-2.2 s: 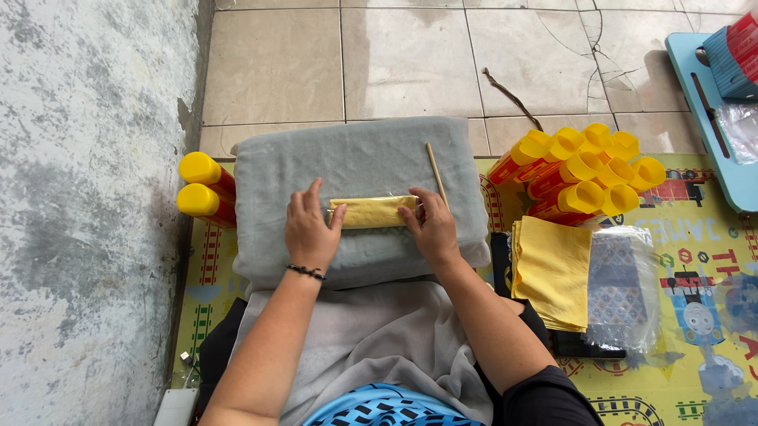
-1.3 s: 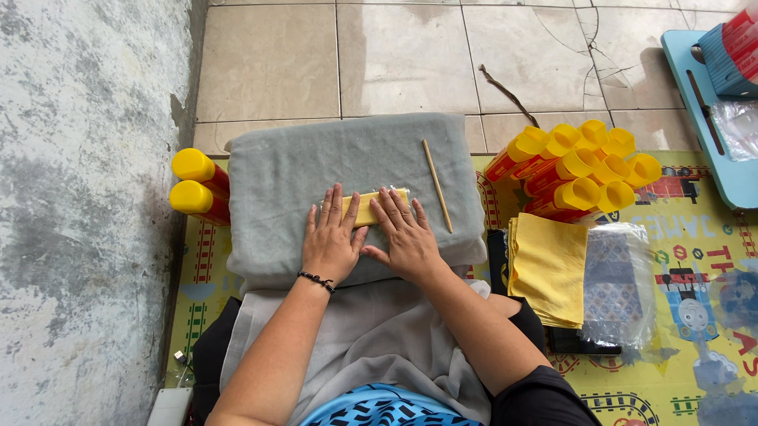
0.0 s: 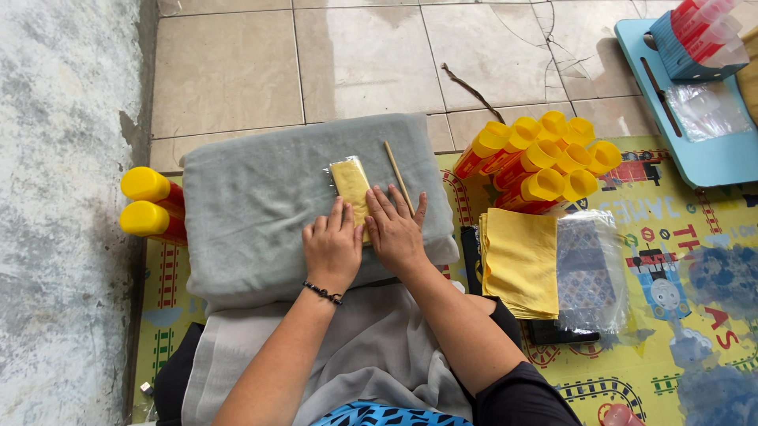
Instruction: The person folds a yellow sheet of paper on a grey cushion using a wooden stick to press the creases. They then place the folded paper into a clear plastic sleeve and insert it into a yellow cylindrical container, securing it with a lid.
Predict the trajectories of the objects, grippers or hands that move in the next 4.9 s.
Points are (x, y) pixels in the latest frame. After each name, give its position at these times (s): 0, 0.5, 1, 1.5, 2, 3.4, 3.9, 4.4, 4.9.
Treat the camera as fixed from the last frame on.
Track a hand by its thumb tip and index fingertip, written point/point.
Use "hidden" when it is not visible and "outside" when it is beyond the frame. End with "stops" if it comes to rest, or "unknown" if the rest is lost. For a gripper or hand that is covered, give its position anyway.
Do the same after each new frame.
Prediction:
yellow and red cylindrical container: (480, 150) (480, 150) (480, 150) (480, 150) (465, 151) (271, 191) (259, 193) (265, 191) (276, 187)
yellow plastic lid: hidden hidden hidden hidden hidden (246, 212) (241, 222) stops
left hand: (362, 227)/(349, 206) (439, 206)/(439, 171) (482, 151)/(503, 128) (489, 149)/(489, 148) (472, 142)/(469, 140) (242, 230)/(240, 230) (257, 237)/(248, 214) (295, 233)/(303, 192) (317, 216)/(315, 169)
right hand: (367, 220)/(369, 193) (445, 192)/(459, 158) (511, 159)/(526, 133) (496, 156)/(517, 115) (484, 154)/(492, 125) (295, 227)/(299, 201) (305, 222)/(316, 180) (352, 211)/(358, 178) (355, 216)/(361, 190)

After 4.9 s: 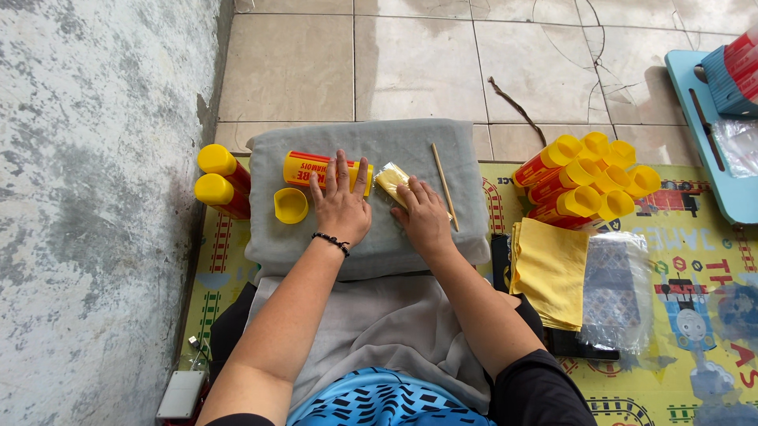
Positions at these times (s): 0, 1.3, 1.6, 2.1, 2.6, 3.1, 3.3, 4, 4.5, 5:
yellow and red cylindrical container: (328, 173) (330, 175) (329, 175) (336, 175) (342, 180) (347, 180) (347, 180) (350, 183) (365, 183) (379, 174)
left hand: (360, 203)/(365, 160) (355, 208)/(368, 164) (353, 211)/(370, 169) (359, 208)/(375, 169) (362, 218)/(367, 173) (366, 219)/(375, 173) (366, 219)/(374, 173) (367, 223)/(376, 176) (382, 228)/(392, 181) (382, 227)/(402, 181)
right hand: (392, 209)/(401, 185) (395, 210)/(382, 194) (402, 207)/(383, 191) (391, 208)/(403, 170) (397, 217)/(420, 183) (400, 217)/(413, 182) (393, 213)/(406, 181) (394, 213)/(408, 177) (390, 215)/(413, 182) (392, 216)/(418, 184)

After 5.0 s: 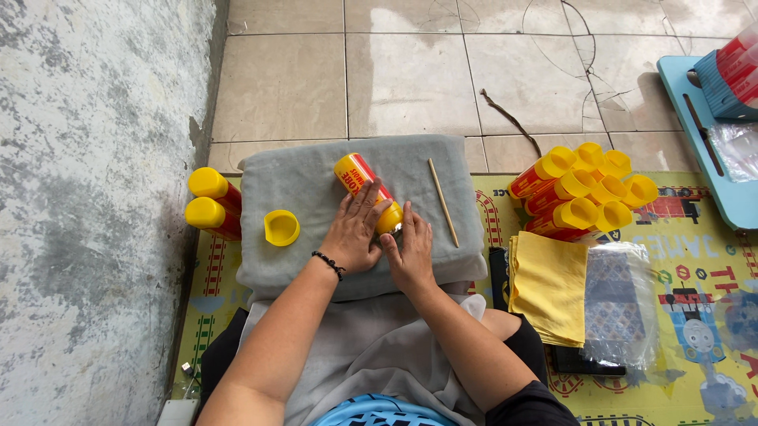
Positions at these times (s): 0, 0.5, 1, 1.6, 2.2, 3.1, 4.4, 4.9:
folded yellow sheet in clear plastic sleeve: hidden hidden hidden (373, 235) (372, 171) stops
yellow and red cylindrical container: (368, 193) (383, 189) (376, 197) (373, 213) (372, 187) stops
yellow plastic lid: (281, 227) (281, 227) (281, 227) (281, 227) (281, 227) (284, 227) (334, 226) (324, 222)
left hand: (373, 247)/(391, 200) (370, 257)/(362, 198) (381, 261)/(362, 211) (379, 256)/(356, 202) (384, 214)/(348, 169) (281, 228)/(269, 202) (321, 243)/(327, 213) (321, 241)/(322, 212)
right hand: (382, 236)/(408, 202) (399, 225)/(407, 190) (395, 236)/(394, 199) (371, 238)/(389, 200) (369, 201)/(388, 168) (281, 269)/(306, 225) (329, 262)/(336, 225) (325, 259)/(334, 225)

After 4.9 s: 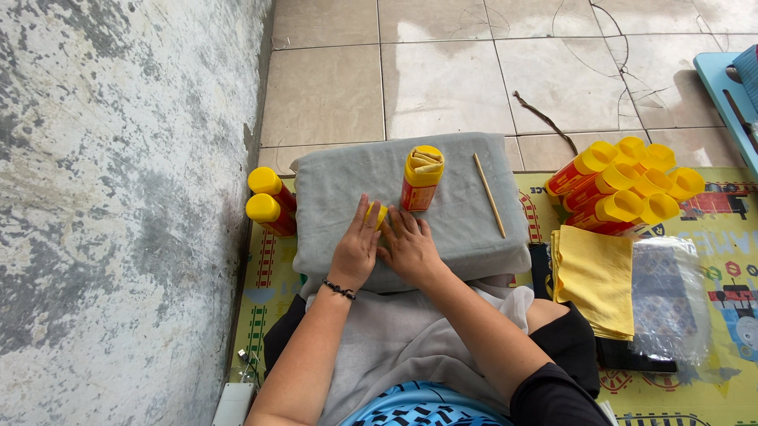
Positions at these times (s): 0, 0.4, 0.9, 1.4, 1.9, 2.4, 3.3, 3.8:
yellow plastic lid: (375, 215) (362, 218) (365, 226) (395, 189) (432, 158) (429, 160) (426, 162) (412, 173)
left hand: (375, 232)/(379, 204) (363, 231)/(373, 203) (364, 250)/(340, 213) (379, 226)/(374, 179) (411, 195)/(416, 139) (405, 189)/(413, 141) (404, 199)/(423, 156) (398, 218)/(405, 172)
right hand: (376, 250)/(383, 220) (386, 246)/(388, 212) (379, 245)/(382, 213) (399, 215)/(418, 178) (440, 180)/(455, 148) (435, 177)/(450, 145) (437, 187)/(432, 155) (408, 193)/(417, 170)

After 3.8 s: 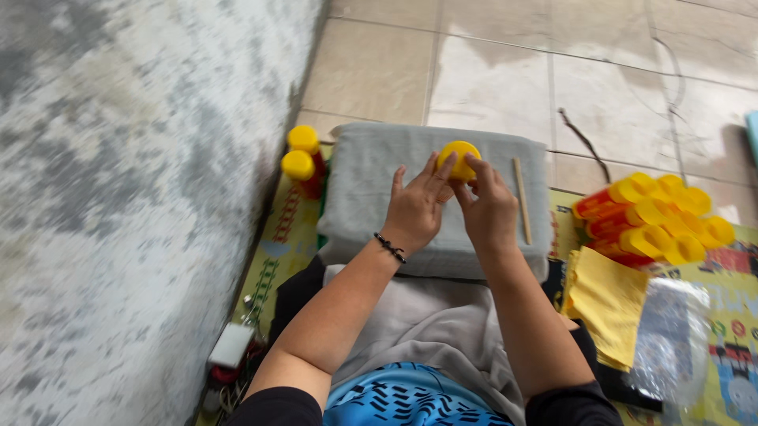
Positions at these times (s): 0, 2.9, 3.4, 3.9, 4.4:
yellow and red cylindrical container: (456, 180) (299, 203) stops
yellow plastic lid: (458, 160) (288, 196) stops
left hand: (434, 200)/(455, 156) outside (432, 366)/(436, 342) (502, 308)/(499, 311) (442, 353)/(451, 316)
right hand: (450, 178)/(466, 156) outside/(546, 405) (575, 361)/(580, 351) (529, 283)/(537, 296) (605, 363)/(605, 351)

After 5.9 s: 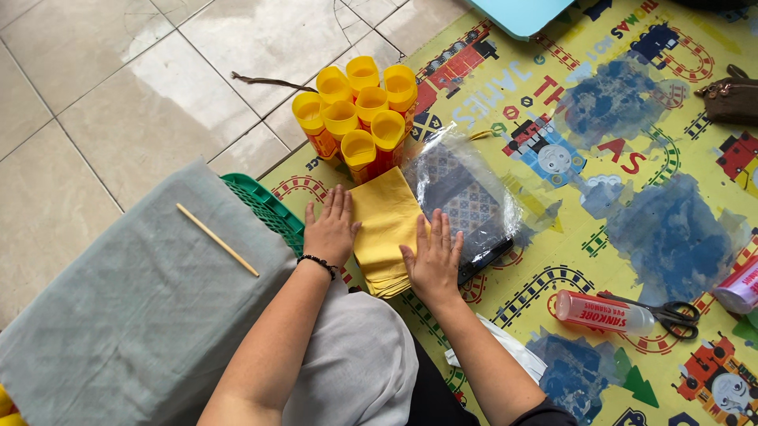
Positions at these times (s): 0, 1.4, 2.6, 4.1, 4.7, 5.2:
yellow sheet: (387, 227) (389, 224) (48, 379) (141, 318) stops
left hand: (361, 222)/(349, 194) (371, 199)/(376, 195) outside (111, 388)/(103, 358) (110, 378)/(97, 361) (111, 373)/(93, 359)
right hand: (401, 247)/(420, 217) (404, 258)/(403, 237) (91, 416)/(56, 373) (160, 413)/(139, 398) (162, 371)/(129, 381) (161, 335)/(146, 331)

